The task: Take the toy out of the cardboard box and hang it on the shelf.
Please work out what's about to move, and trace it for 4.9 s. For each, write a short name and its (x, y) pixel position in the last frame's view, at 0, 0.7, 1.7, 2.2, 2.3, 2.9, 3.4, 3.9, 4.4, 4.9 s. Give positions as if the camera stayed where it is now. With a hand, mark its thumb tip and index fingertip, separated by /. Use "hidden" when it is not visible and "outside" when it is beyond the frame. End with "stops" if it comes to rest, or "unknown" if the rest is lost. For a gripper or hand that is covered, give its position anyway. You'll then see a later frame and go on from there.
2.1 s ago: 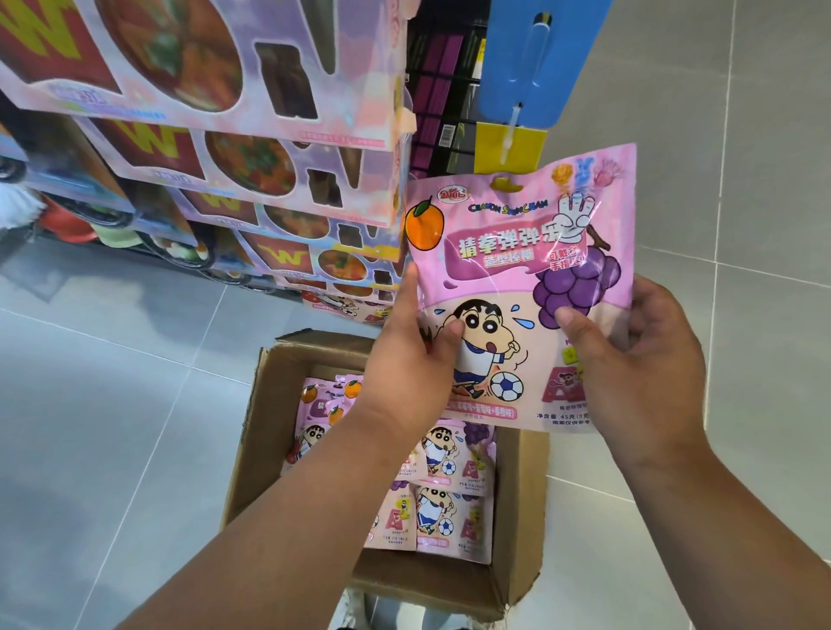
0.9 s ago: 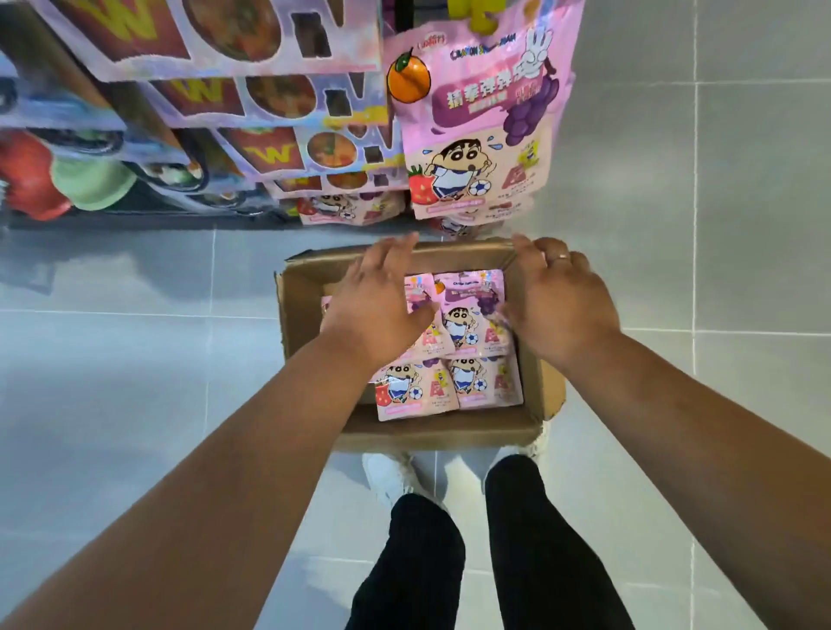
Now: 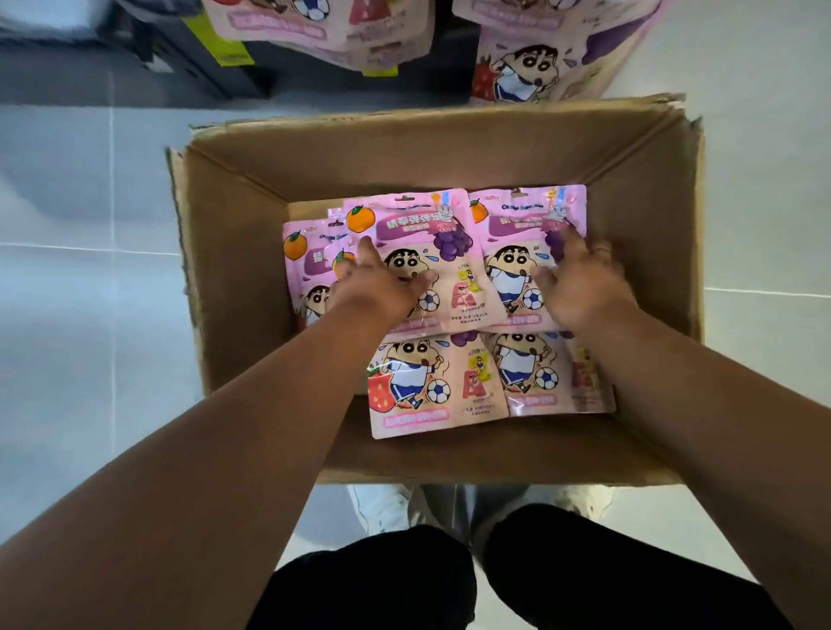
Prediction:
pink cartoon candy pouch: (530, 256) (540, 272) hidden hidden hidden hidden hidden hidden hidden hidden
pink cartoon candy pouch: (418, 260) (408, 261) (330, 214) hidden hidden hidden hidden hidden hidden hidden
left hand: (432, 271)/(364, 238) (386, 252)/(367, 233) (150, 233)/(217, 157) unknown
right hand: (535, 264)/(569, 225) (530, 302)/(591, 216) outside unknown

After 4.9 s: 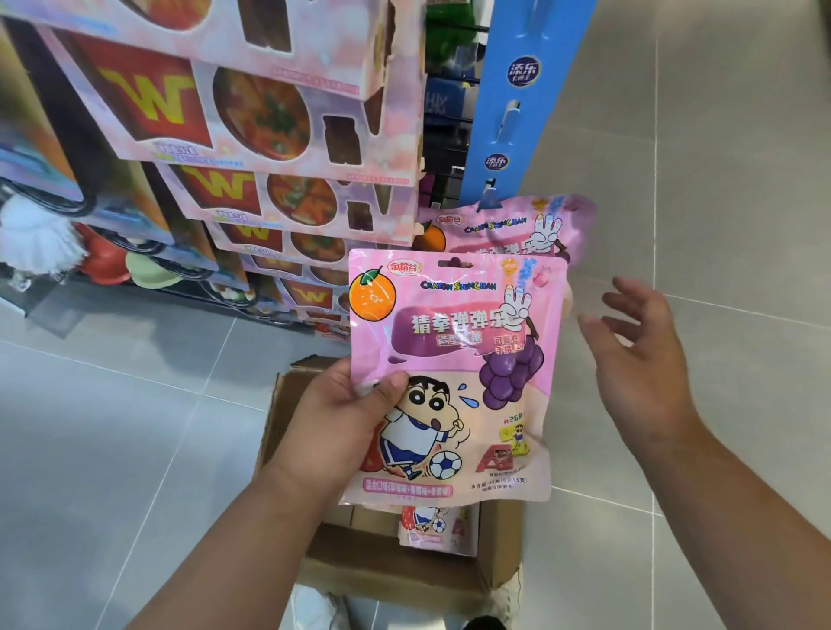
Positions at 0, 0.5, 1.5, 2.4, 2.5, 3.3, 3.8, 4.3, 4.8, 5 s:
pink cartoon candy pouch: (452, 377) (499, 363) (520, 267) (495, 256) (500, 253) hidden hidden hidden hidden (537, 237)
pink cartoon candy pouch: (439, 527) (439, 527) (439, 527) (439, 527) (439, 527) (439, 527) (437, 494) (434, 500) (441, 506) (444, 514)
pink cartoon candy pouch: hidden hidden (378, 465) (378, 465) (378, 465) (378, 465) (374, 454) (356, 464) (340, 485) (314, 493)
left hand: (402, 372)/(414, 363) (456, 358)/(463, 342) (489, 276)/(453, 224) (452, 307)/(421, 260) (445, 320)/(412, 257) (358, 479)/(345, 447) (378, 457)/(346, 420) (359, 468)/(349, 453) (331, 493)/(331, 472) (305, 505)/(305, 473)
right hand: (579, 314)/(608, 280) (565, 350)/(567, 309) (570, 239)/(602, 186) (509, 296)/(558, 239) (502, 314)/(585, 255) (411, 510)/(439, 475) (429, 494)/(467, 473) (433, 500)/(463, 491) (435, 509)/(444, 495) (450, 518)/(452, 500)

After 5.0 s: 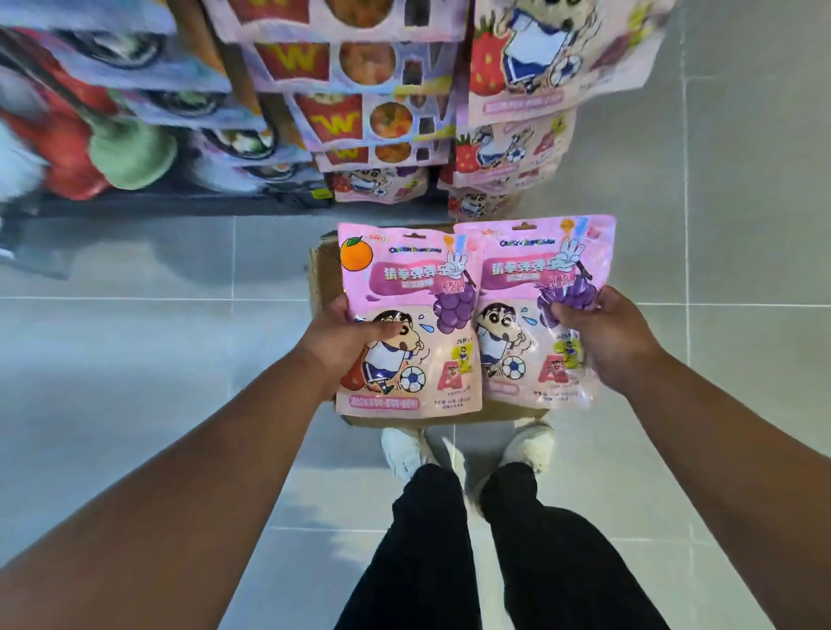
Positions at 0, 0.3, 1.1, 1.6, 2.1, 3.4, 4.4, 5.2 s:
pink cartoon candy pouch: (539, 312) (582, 314) hidden hidden outside outside hidden hidden
pink cartoon candy pouch: (409, 321) (352, 326) hidden hidden hidden hidden hidden hidden
left hand: (405, 332)/(391, 308) (335, 348)/(313, 301) unknown
right hand: (546, 313)/(546, 295) (603, 305)/(601, 278) unknown

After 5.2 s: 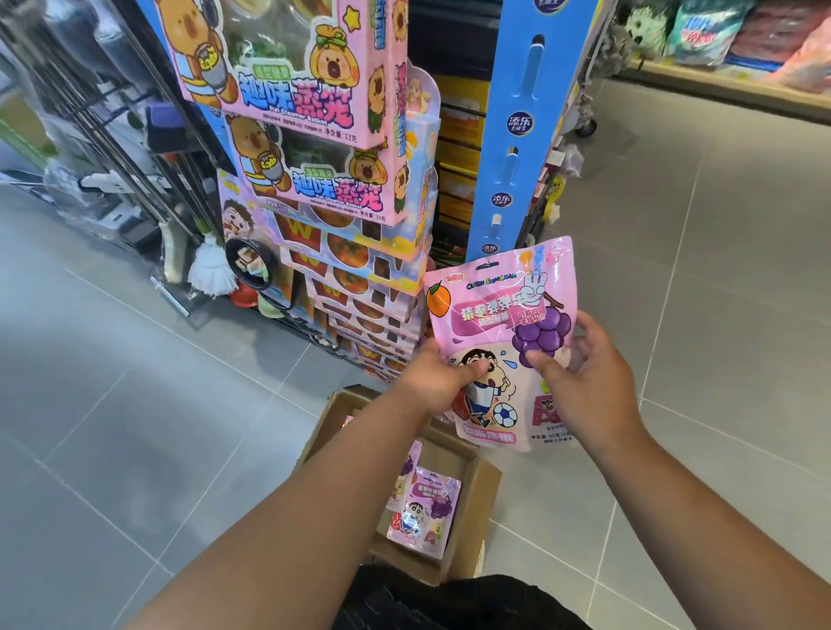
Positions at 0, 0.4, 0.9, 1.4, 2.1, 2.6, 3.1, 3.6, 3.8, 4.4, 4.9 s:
pink cartoon candy pouch: (506, 346) (501, 350) (494, 353) (484, 339) (492, 321) stops
pink cartoon candy pouch: (425, 513) (425, 513) (425, 513) (425, 513) (425, 513) (425, 513) (425, 513) (414, 520) (413, 521) (409, 529) (413, 513)
pink cartoon candy pouch: (406, 473) (406, 473) (406, 473) (406, 473) (406, 473) (406, 473) (406, 473) (381, 461) (376, 466) (357, 473) (348, 436)
left hand: (486, 362)/(467, 350) (483, 368)/(466, 350) (474, 366)/(450, 347) (471, 377)/(445, 328) (340, 433)/(353, 376) (337, 481)/(343, 447) (367, 484)/(362, 456) (373, 470)/(365, 453) (365, 477)/(363, 468) (328, 481)/(332, 470) (277, 443)/(280, 435)
right hand: (528, 353)/(554, 315) (524, 357)/(548, 324) (520, 360)/(541, 331) (507, 363)/(528, 337) (396, 472)/(438, 433) (384, 525)/(412, 503) (395, 528)/(416, 518) (394, 528)/(437, 513) (396, 527)/(438, 519) (388, 543)/(424, 529) (388, 531)/(435, 521)

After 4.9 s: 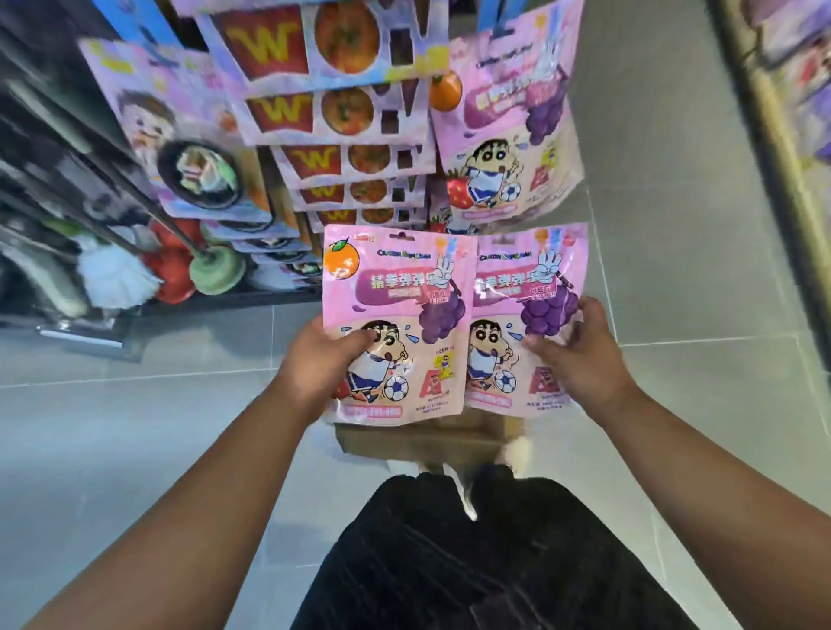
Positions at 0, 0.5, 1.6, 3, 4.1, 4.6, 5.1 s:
pink cartoon candy pouch: (525, 320) (564, 218) outside outside hidden hidden hidden
pink cartoon candy pouch: (396, 325) (394, 228) (547, 190) (540, 86) outside outside outside
left hand: (371, 328)/(368, 320) (357, 222)/(346, 197) (566, 166)/(543, 77) (527, 70)/(514, 61) outside (540, 9)/(485, 29) (538, 87)/(465, 20)
right hand: (523, 335)/(558, 302) (570, 240)/(603, 197) (604, 26)/outside (645, 6)/outside outside outside (615, 57)/outside

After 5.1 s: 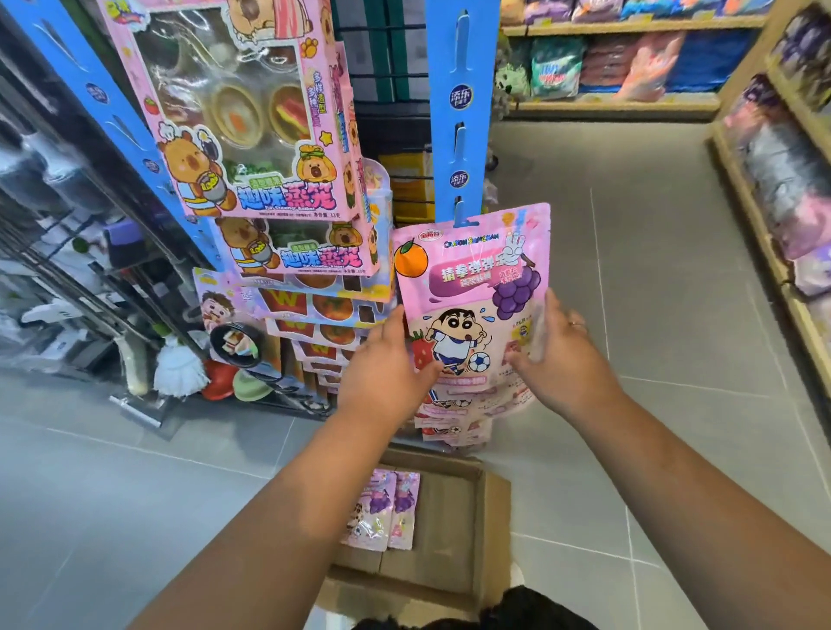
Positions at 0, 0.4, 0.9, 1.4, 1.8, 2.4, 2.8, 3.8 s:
pink cartoon candy pouch: (371, 510) (371, 510) (371, 510) (371, 510) (365, 508) (378, 510) (373, 524) (278, 468)
pink cartoon candy pouch: (405, 509) (405, 509) (405, 509) (405, 509) (398, 507) (409, 507) (411, 521) (388, 477)
left hand: (446, 366)/(407, 313) (376, 423)/(365, 353) (300, 516)/(302, 469) (341, 548)/(343, 518) (365, 524)/(349, 501) (374, 532)/(360, 507) (363, 535)/(347, 519) (241, 504)/(238, 458)
right hand: (505, 356)/(541, 295) (438, 437)/(476, 374) (357, 544)/(387, 496) (388, 552)/(396, 521) (392, 526)/(406, 499) (400, 519)/(402, 508) (402, 534)/(400, 521) (398, 488)/(388, 470)

